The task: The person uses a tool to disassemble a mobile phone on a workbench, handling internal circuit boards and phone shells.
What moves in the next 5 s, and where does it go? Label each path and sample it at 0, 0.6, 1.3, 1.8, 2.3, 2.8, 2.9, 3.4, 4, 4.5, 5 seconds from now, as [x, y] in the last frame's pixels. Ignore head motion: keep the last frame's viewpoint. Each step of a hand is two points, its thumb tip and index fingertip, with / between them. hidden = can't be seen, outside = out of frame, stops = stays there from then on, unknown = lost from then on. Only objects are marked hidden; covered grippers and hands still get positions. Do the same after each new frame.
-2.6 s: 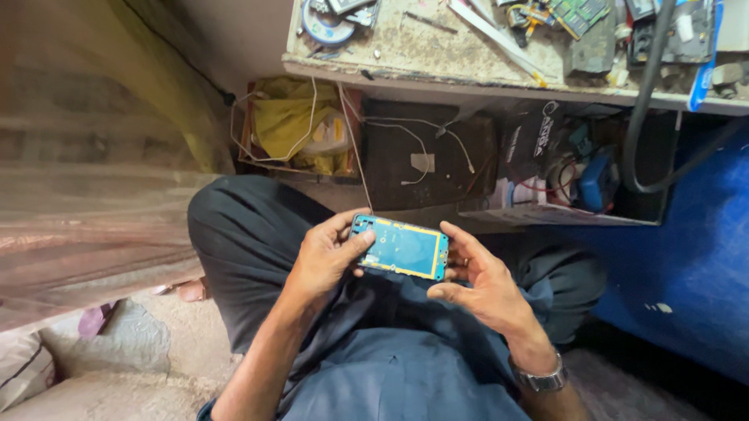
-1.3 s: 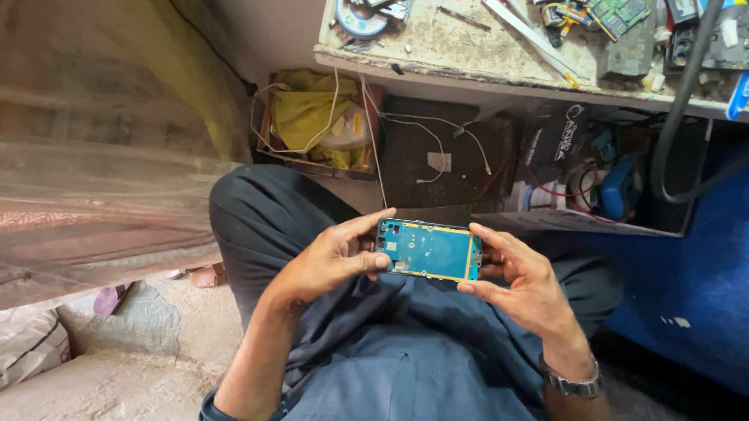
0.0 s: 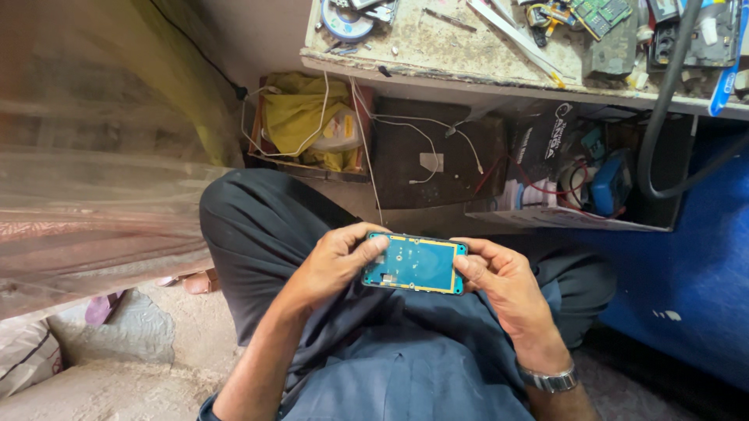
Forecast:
teal phone circuit board: [413, 263] [420, 275] [420, 281] [419, 283] [418, 280] [417, 279] [415, 279] [416, 281] [414, 283] [416, 278] [412, 275]
black phone frame: [413, 263] [420, 274] [420, 280] [419, 282] [418, 279] [417, 278] [415, 278] [416, 280] [414, 281] [416, 276] [412, 274]
left hand: [384, 240]/[392, 241] [396, 260]/[402, 257] [397, 267]/[401, 250] [396, 269]/[402, 253] [396, 267]/[397, 250] [396, 265]/[398, 255] [396, 264]/[398, 253] [396, 267]/[398, 253] [394, 269]/[402, 254] [393, 261]/[397, 230] [387, 251]/[389, 238]
right hand: [463, 261]/[451, 244] [455, 270]/[444, 257] [451, 274]/[441, 261] [451, 273]/[440, 261] [448, 274]/[440, 260] [448, 272]/[439, 260] [447, 274]/[440, 261] [445, 275]/[439, 261] [445, 274]/[438, 263] [446, 270]/[439, 257] [441, 268]/[428, 259]

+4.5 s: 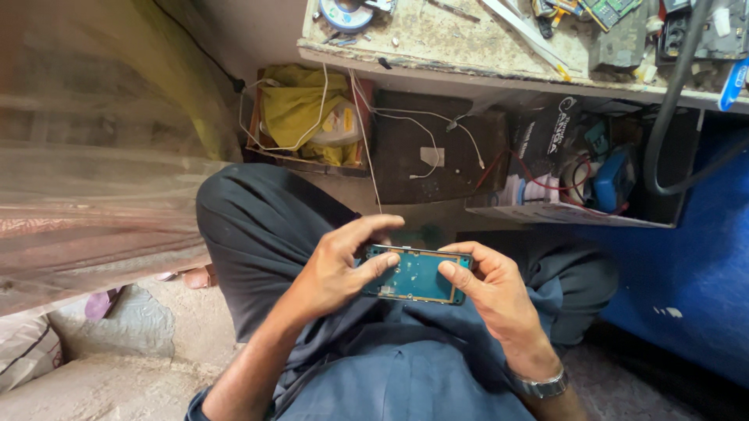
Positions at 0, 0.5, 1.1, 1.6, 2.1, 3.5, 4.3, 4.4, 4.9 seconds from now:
teal phone circuit board: [415, 275] [412, 272] [383, 266] [386, 276] stops
black phone frame: [415, 274] [412, 271] [383, 266] [386, 276] stops
left hand: [392, 258]/[396, 226] [386, 248]/[388, 235] [389, 249]/[380, 241] [387, 257]/[384, 249] stops
right hand: [446, 267]/[439, 253] [441, 265]/[428, 256] [413, 272]/[401, 270] [414, 268]/[400, 266] [413, 272]/[407, 259] stops

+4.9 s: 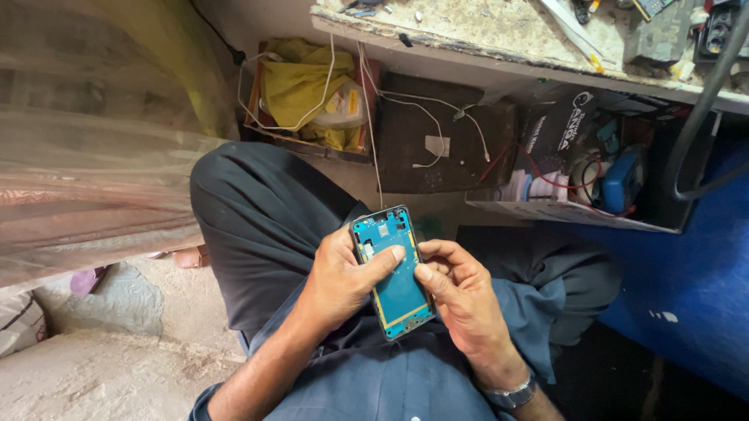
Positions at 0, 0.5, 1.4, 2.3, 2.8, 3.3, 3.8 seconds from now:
teal phone circuit board: [393, 272] [394, 261] [404, 262] [395, 279] [381, 259] [384, 262] [400, 264]
black phone frame: [393, 272] [394, 261] [404, 262] [393, 278] [379, 260] [383, 264] [400, 264]
left hand: [398, 253]/[396, 242] [397, 254]/[394, 231] [395, 274]/[396, 279] [337, 215]/[396, 205] [319, 200]/[373, 188] [331, 200]/[389, 195] [394, 246]/[398, 239]
right hand: [424, 271]/[420, 250] [425, 270]/[420, 246] [431, 267]/[421, 268] [435, 277]/[398, 278] [397, 322]/[408, 261] [411, 311]/[429, 258] [426, 263]/[412, 256]

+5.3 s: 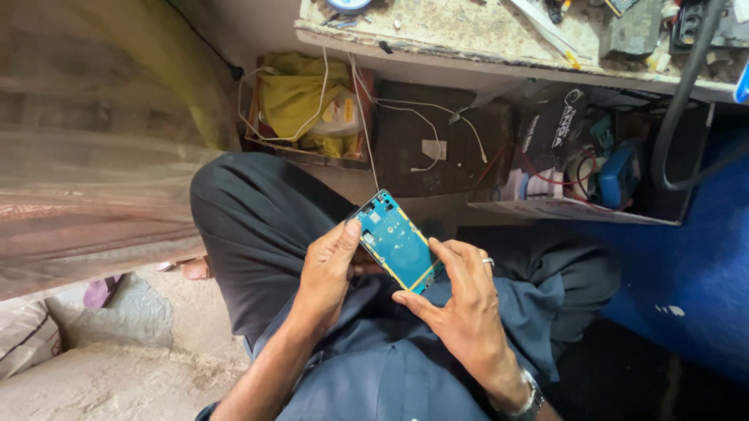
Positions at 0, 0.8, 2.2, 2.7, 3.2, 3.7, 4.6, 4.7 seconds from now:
teal phone circuit board: [396, 243] [459, 247] [483, 211] [437, 197] [432, 190] [432, 189] [421, 195] [421, 196]
black phone frame: [394, 244] [386, 245] [400, 251] [416, 285] [416, 286] [416, 284] [411, 292] [411, 290]
left hand: [351, 223]/[382, 229] [339, 225]/[368, 226] [370, 255]/[354, 208] [393, 269]/[386, 245] [382, 261]/[389, 260] [376, 259]/[386, 263] [391, 270]/[384, 269] [393, 269]/[384, 268]
right hand: [397, 298]/[434, 240] [482, 292]/[483, 243] [529, 256]/[476, 228] [487, 226]/[432, 221] [481, 216]/[424, 217] [477, 210]/[418, 217] [464, 212]/[413, 225] [463, 212]/[412, 225]

